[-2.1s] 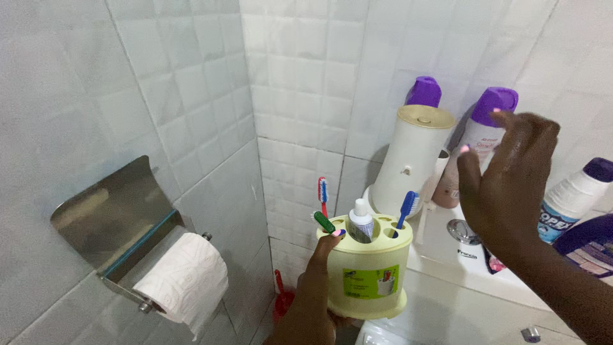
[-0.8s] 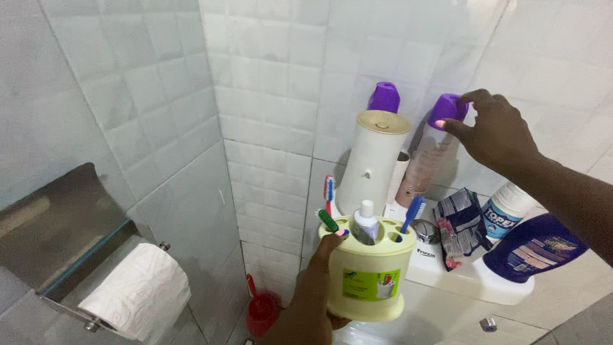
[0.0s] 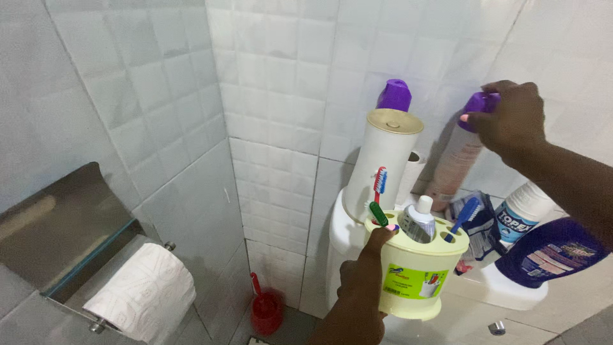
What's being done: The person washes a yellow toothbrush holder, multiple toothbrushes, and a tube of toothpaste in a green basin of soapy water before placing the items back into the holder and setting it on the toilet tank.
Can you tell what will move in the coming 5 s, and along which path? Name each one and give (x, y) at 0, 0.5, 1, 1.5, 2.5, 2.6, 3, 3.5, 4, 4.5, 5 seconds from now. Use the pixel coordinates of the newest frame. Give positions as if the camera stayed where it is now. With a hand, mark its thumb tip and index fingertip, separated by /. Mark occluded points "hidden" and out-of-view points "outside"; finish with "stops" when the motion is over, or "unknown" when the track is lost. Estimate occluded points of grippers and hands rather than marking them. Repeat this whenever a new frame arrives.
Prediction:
yellow toothbrush holder with brushes and toothpaste: (415, 267) (411, 274) (403, 278) (387, 284) (373, 288) (374, 288) (370, 287) (366, 284) (364, 277) (380, 249) (396, 226)
white cylindrical dispenser with beige lid: (381, 164) (381, 164) (381, 164) (382, 169) (426, 174) (428, 172) (431, 173) (427, 176) (439, 164) stops
left hand: (380, 231)/(372, 256) (381, 236)/(370, 264) (380, 241)/(368, 270) (361, 246)/(366, 267) (348, 251)/(354, 274) (347, 251)/(353, 274) (346, 250)/(353, 273) (344, 249)/(349, 270) (339, 242)/(343, 264) (353, 221)/(346, 245) (374, 196)/(369, 218)
right hand: (462, 122)/(487, 96) (476, 123)/(495, 99) (464, 91)/(494, 72) (381, 131)/(401, 115) (429, 154)/(452, 119) (429, 150)/(454, 118) (432, 149)/(456, 111) (426, 159)/(451, 115) (521, 123)/(525, 118) (450, 257)/(435, 241) (431, 249)/(436, 220)

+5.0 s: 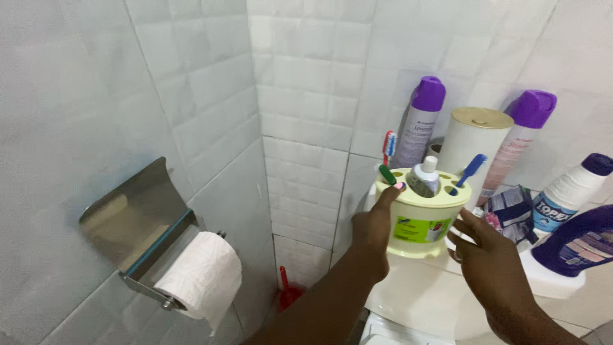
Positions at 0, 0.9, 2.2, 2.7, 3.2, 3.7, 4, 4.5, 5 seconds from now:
yellow toothbrush holder with brushes and toothpaste: (421, 216) (429, 205) (427, 203) (425, 202) (422, 199) (417, 205) stops
left hand: (399, 187)/(392, 210) (405, 173)/(401, 195) (409, 185)/(390, 199) (405, 187)/(397, 200) (397, 194)/(395, 209) (411, 233)/(408, 241) (457, 236)/(460, 256) (567, 257)/(563, 273) (611, 316)/(598, 325)
right hand: (456, 238)/(460, 210) (451, 239)/(463, 208) (431, 228)/(450, 203) (432, 228)/(453, 203) (437, 232)/(450, 208) (472, 246)/(489, 232) (514, 238)/(502, 243) outside/(579, 272) outside

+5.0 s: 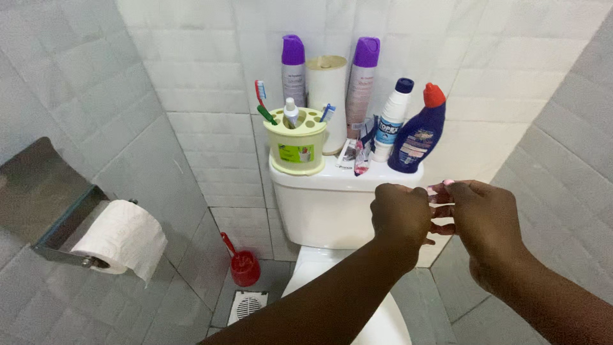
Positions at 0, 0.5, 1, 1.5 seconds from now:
left hand: (420, 192)/(420, 201) (414, 243)/(416, 253) (414, 311)/(419, 323) outside
right hand: (450, 185)/(434, 197) (450, 249)/(435, 259) (431, 312)/(419, 320) outside

